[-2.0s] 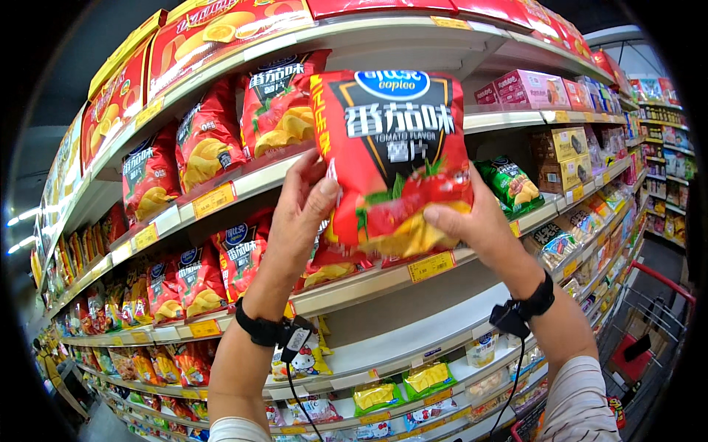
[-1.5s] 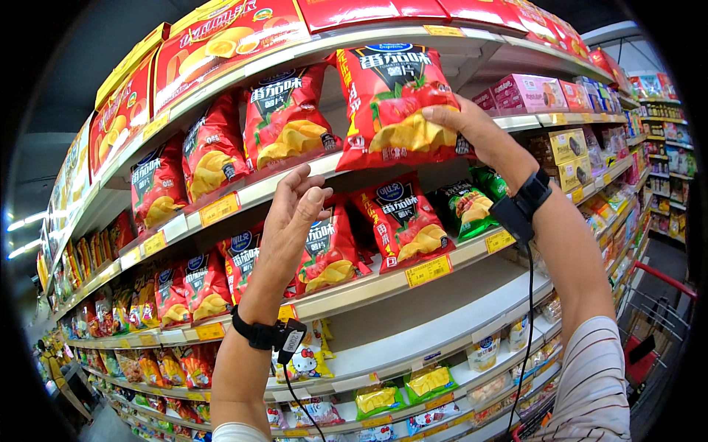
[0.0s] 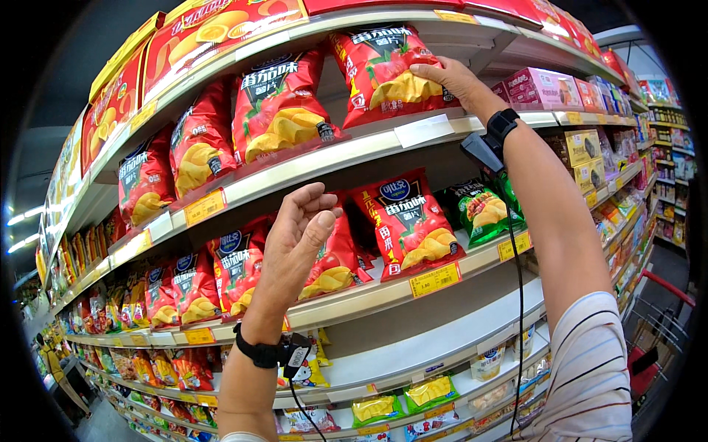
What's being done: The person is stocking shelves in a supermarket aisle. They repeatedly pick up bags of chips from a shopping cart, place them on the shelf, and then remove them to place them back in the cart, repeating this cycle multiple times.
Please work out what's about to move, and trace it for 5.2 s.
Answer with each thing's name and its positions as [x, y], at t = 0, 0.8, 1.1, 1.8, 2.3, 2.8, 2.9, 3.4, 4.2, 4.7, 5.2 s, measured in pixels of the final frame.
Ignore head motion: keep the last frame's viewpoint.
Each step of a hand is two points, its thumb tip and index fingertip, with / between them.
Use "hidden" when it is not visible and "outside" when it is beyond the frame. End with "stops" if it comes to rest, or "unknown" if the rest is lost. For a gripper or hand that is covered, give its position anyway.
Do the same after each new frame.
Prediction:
wire shopping cart with red trim: [653, 348] [653, 348] [653, 348] [653, 348] [653, 348] [653, 348] outside outside outside outside outside
left hand: [328, 213]/[323, 188] [339, 239]/[330, 211] [343, 265]/[333, 231] [379, 428]/[387, 403] outside outside outside outside outside outside outside
right hand: [411, 69]/[416, 67] [409, 90]/[423, 80] [426, 72]/[440, 64] [467, 299]/[460, 284] outside outside outside outside outside outside outside

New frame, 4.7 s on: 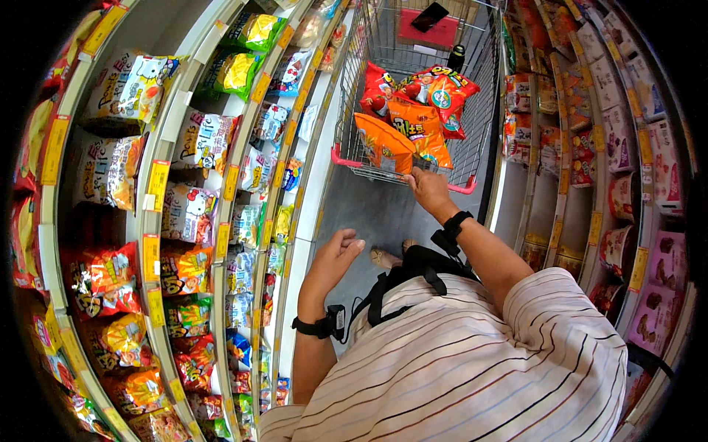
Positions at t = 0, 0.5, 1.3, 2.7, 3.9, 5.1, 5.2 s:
orange potato-stick snack bag: [385, 144] [380, 170] [393, 166] [265, 227] [165, 289] [177, 340] [183, 347]
left hand: [361, 244]/[356, 234] [367, 273]/[358, 262] [317, 284]/[314, 273] [247, 292]/[247, 250] [213, 321]/[243, 301] [190, 430]/[162, 372] [175, 436]/[150, 379]
right hand: [405, 178]/[416, 179] [400, 174]/[410, 167] [414, 145]/[419, 146] [269, 114]/[259, 137] [235, 306]/[213, 276] [200, 337]/[182, 303] [207, 343]/[186, 307]

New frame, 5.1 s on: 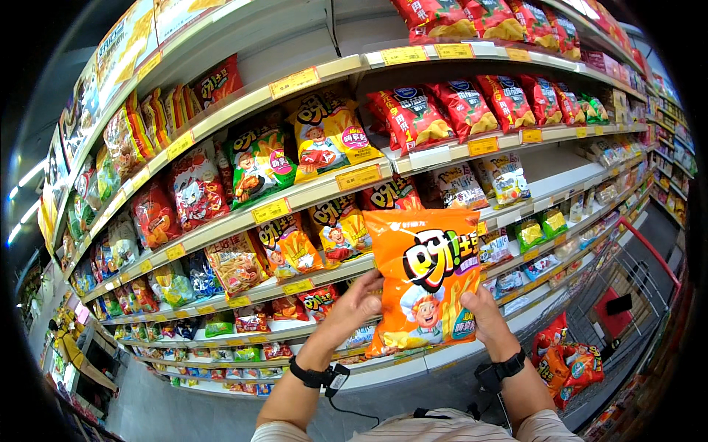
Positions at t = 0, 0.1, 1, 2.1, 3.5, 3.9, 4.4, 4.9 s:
orange potato-stick snack bag: [425, 281] [419, 286] [395, 301] [391, 234] [255, 179] [220, 144] [246, 80] [272, 50]
left hand: [375, 299]/[380, 271] [360, 283]/[367, 259] [326, 251]/[342, 254] [363, 303]/[352, 249] [236, 226]/[237, 201] [186, 176]/[198, 159] [204, 89]/[223, 87] [235, 52]/[248, 56]
right hand: [463, 294]/[453, 277] [456, 301]/[448, 281] [431, 314]/[427, 290] [422, 263]/[426, 241] [263, 239]/[281, 179] [225, 191]/[246, 131] [306, 124]/[327, 89] [366, 136]/[367, 104]

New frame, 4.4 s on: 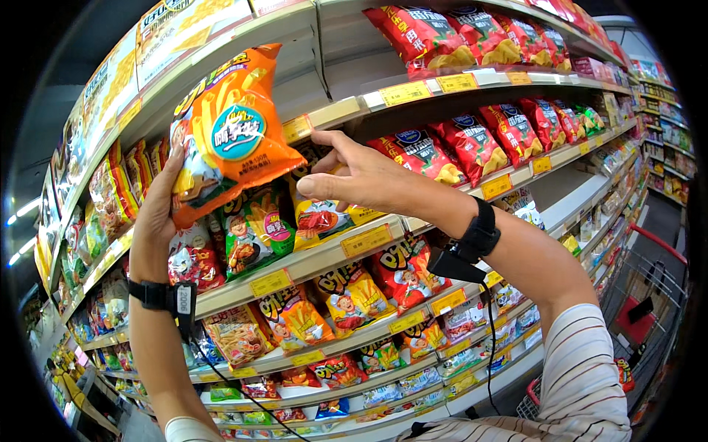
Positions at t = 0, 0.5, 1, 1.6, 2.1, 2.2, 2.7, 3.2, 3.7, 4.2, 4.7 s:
orange potato-stick snack bag: [229, 133] [256, 97] [271, 79] [277, 75] [288, 72] [291, 72] [295, 72] [294, 72] [293, 73] [289, 79] [291, 83]
left hand: [181, 145]/[204, 141] [214, 100]/[231, 104] [232, 77]/[243, 82] [241, 72]/[253, 79] [254, 69]/[264, 84] [258, 69]/[267, 87] [263, 70]/[264, 92] [264, 69]/[266, 88] [271, 69]/[266, 85] [273, 86]/[266, 95] [271, 90]/[265, 94]
right hand: [301, 188]/[322, 139] [375, 196]/[369, 155] [396, 201]/[383, 166] [416, 209]/[400, 177] [410, 214]/[395, 186] [409, 214]/[395, 187] [404, 156]/[400, 122] [357, 120]/[356, 85] [345, 114]/[345, 88] [338, 116]/[343, 95] [339, 114]/[347, 99]

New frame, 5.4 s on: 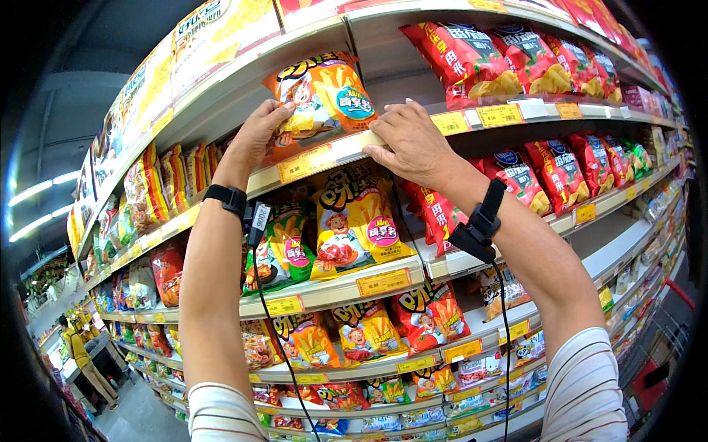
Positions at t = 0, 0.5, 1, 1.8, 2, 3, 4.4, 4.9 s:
left hand: [292, 103]/[288, 114] [285, 107]/[282, 115] [291, 109]/[287, 115] [300, 116]/[294, 115] [298, 118]/[292, 116] [288, 118]/[284, 116] outside outside
right hand: [369, 149]/[377, 128] [373, 151]/[375, 127] [369, 148]/[375, 122] [370, 121]/[383, 105] [370, 126]/[383, 112] [374, 129]/[382, 113] outside outside

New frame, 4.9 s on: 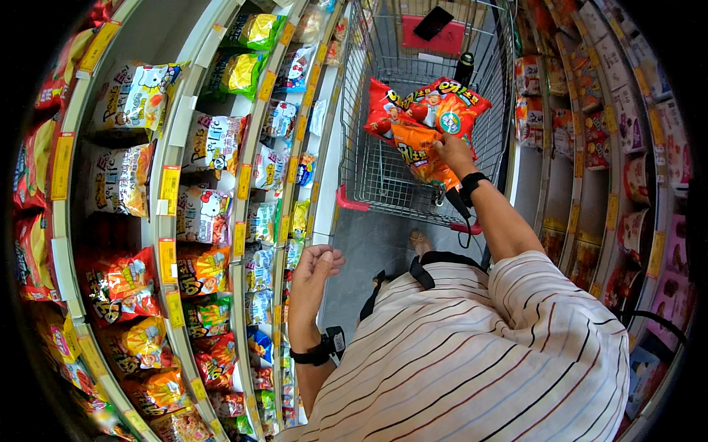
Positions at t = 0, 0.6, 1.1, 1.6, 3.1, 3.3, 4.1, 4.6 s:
orange potato-stick snack bag: [426, 155] [424, 159] [420, 149] [321, 211] [257, 269] [256, 267] [252, 269] [218, 281]
left hand: [327, 252]/[332, 249] [334, 255]/[339, 252] [338, 248]/[340, 241] [287, 260]/[255, 222] [244, 316]/[237, 281] [245, 314]/[238, 280] [246, 317]/[235, 284] [218, 335]/[207, 301]
right hand: [433, 144]/[444, 143] [434, 144]/[441, 143] [449, 133]/[450, 133] [374, 143]/[384, 151] [252, 263]/[251, 238] [253, 265]/[252, 236] [246, 269]/[246, 242] [221, 286]/[219, 260]

